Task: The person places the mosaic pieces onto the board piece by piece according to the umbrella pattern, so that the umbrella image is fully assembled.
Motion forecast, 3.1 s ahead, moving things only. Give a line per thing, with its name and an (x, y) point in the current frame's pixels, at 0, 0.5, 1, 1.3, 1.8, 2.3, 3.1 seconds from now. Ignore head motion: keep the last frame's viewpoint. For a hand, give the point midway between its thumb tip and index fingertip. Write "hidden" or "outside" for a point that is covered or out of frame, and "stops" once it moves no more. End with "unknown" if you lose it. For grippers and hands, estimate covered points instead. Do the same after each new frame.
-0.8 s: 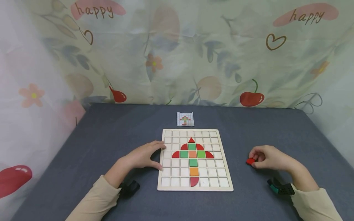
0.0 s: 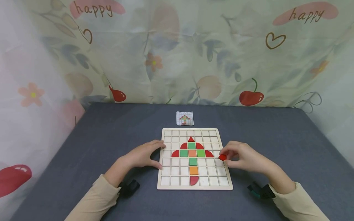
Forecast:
red quarter-circle mosaic piece: (222, 158) (210, 159) (203, 163) (197, 166) (186, 178) (185, 181) hidden
right hand: (221, 158) (208, 159) (197, 165) (193, 168) (184, 178) (183, 180) unknown

